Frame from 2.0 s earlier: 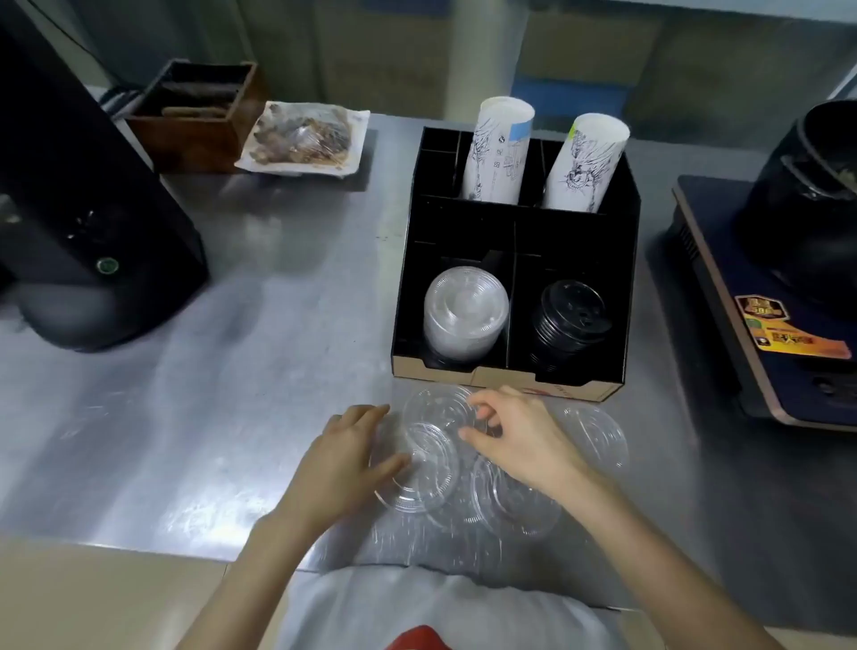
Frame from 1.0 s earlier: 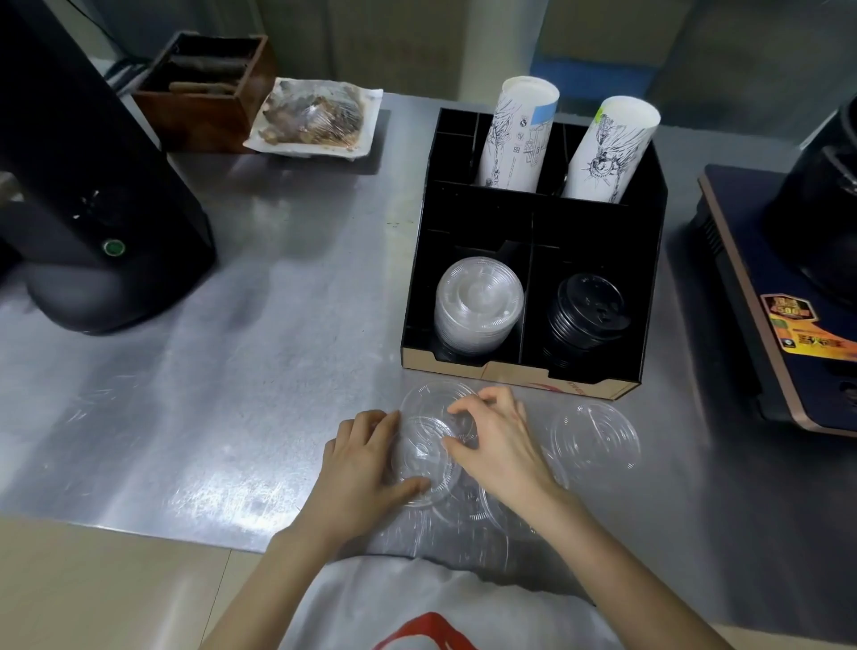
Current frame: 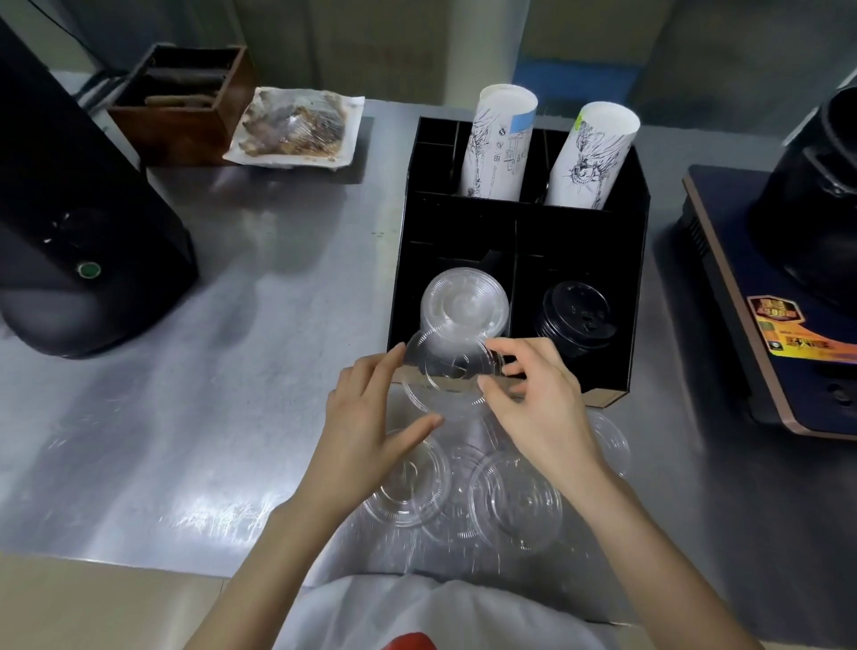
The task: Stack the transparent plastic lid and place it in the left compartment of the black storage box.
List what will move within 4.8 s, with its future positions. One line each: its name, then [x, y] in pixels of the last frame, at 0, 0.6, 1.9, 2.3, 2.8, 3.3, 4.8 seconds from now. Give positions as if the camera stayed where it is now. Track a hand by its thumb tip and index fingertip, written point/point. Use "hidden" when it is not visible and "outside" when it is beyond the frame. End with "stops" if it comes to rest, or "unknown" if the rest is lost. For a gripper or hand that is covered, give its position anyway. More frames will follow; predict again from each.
transparent plastic lid: [449, 371] [464, 305] [465, 304] [465, 303] [465, 303] [465, 303] hidden
transparent plastic lid: [406, 480] [406, 480] [406, 480] [406, 480] [408, 476] [406, 470] [467, 321]
left hand: [443, 414]/[407, 340] [464, 338]/[422, 282] [467, 333]/[430, 288] [446, 376]/[414, 309] [431, 528]/[377, 423] [419, 518]/[369, 439] [480, 362]/[448, 299]
right hand: [479, 371]/[479, 336] [487, 321]/[489, 283] [479, 336]/[485, 302] [488, 357]/[486, 323] [447, 445]/[446, 417] [436, 447]/[437, 429] [497, 315]/[509, 280]

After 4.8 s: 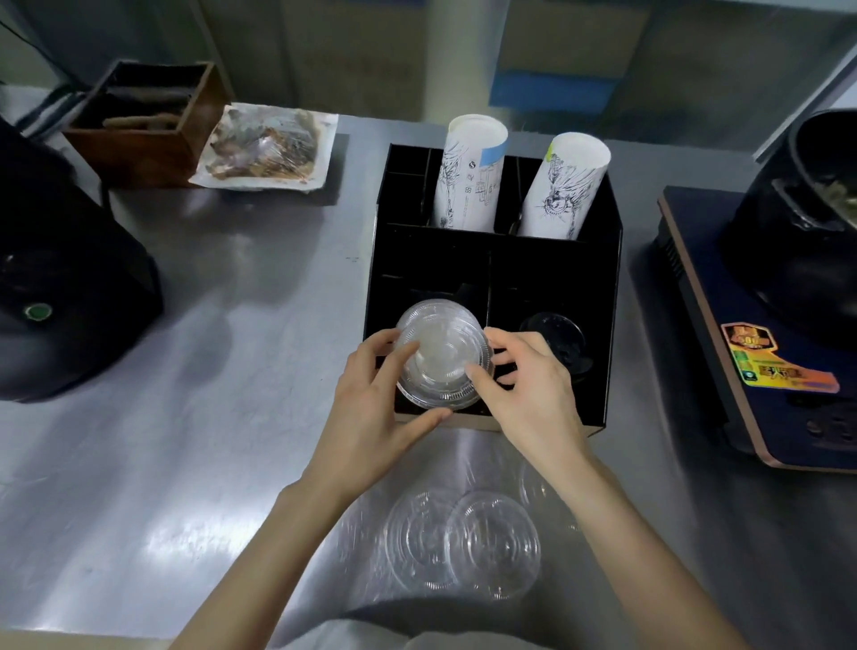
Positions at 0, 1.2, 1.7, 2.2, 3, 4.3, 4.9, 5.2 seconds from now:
transparent plastic lid: [441, 359] [439, 337] [439, 336] [441, 336] [441, 336] [441, 336] hidden hidden
transparent plastic lid: [493, 543] [493, 543] [493, 543] [493, 543] [494, 533] [448, 411] [440, 337] [440, 335]
left hand: [452, 408]/[421, 338] [439, 375]/[417, 337] [423, 388]/[418, 328] [442, 446]/[440, 410] [462, 529]/[461, 503] [393, 407]/[415, 378] [414, 354]/[409, 319] [420, 358]/[411, 315]
right hand: [470, 356]/[482, 318] [460, 348]/[467, 307] [471, 353]/[473, 312] [499, 429]/[493, 395] [524, 533]/[520, 503] [492, 409]/[484, 374] [472, 355]/[468, 318] [467, 354]/[466, 319]

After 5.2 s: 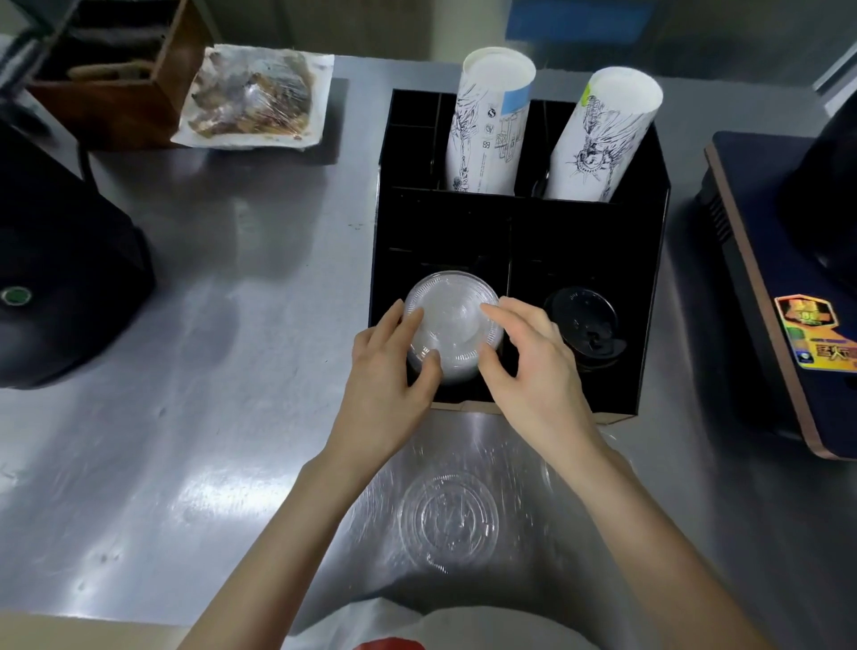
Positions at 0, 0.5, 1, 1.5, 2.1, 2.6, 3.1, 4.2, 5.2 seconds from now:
transparent plastic lid: [449, 521] [449, 521] [449, 521] [449, 521] [449, 521] [453, 514] [452, 498] [453, 409] [453, 319]
left hand: [430, 348]/[419, 299] [433, 352]/[418, 313] [425, 347]/[415, 294] [410, 406]/[408, 357] [397, 501]/[397, 466] [419, 515]/[414, 476] [447, 545]/[414, 455] [454, 471]/[414, 368] [448, 360]/[417, 302]
right hand: [483, 343]/[481, 302] [481, 356]/[478, 319] [483, 362]/[479, 323] [492, 424]/[481, 389] [498, 507]/[498, 465] [484, 518]/[487, 475] [487, 505]/[489, 457] [491, 426]/[484, 382] [486, 346]/[486, 307]

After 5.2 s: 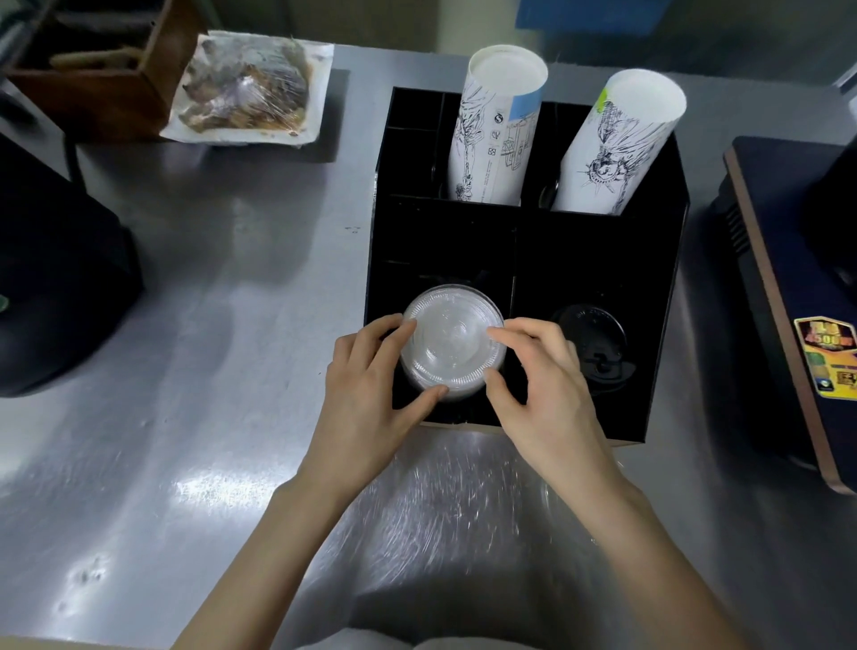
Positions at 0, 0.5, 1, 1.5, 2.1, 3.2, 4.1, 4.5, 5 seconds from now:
transparent plastic lid: hidden hidden hidden hidden [595, 506] [560, 505] [468, 442] [459, 370] [451, 334]
left hand: [445, 384]/[414, 318] [463, 379]/[418, 316] [464, 381]/[418, 311] [450, 393]/[427, 334] [557, 496]/[556, 445] [539, 543]/[541, 480] [437, 500]/[431, 450] [428, 427]/[419, 375] [426, 382]/[415, 339]
right hand: [487, 368]/[488, 325] [487, 374]/[484, 332] [489, 376]/[483, 340] [511, 402]/[505, 356] [610, 499]/[611, 456] [599, 504]/[595, 471] [498, 482]/[494, 426] [486, 423]/[485, 362] [472, 377]/[470, 324]

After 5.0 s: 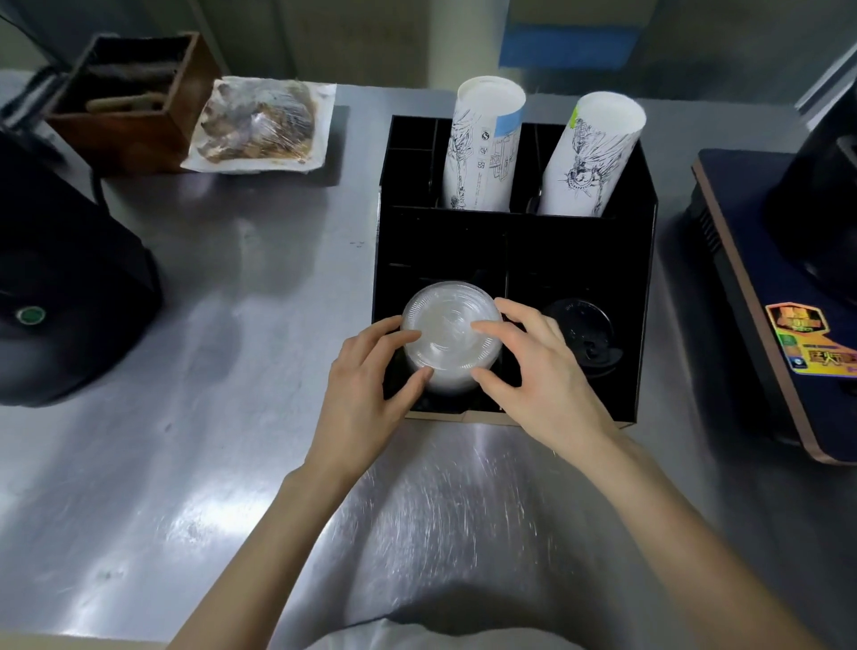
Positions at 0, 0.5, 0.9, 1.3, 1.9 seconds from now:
left hand: [431, 367]/[419, 333] [449, 388]/[419, 340] [446, 379]/[419, 334] [446, 378]/[419, 320] [459, 373]/[425, 312]
right hand: [472, 364]/[468, 317] [476, 369]/[470, 322] [479, 377]/[471, 334] [479, 385]/[475, 334] [482, 385]/[482, 331]

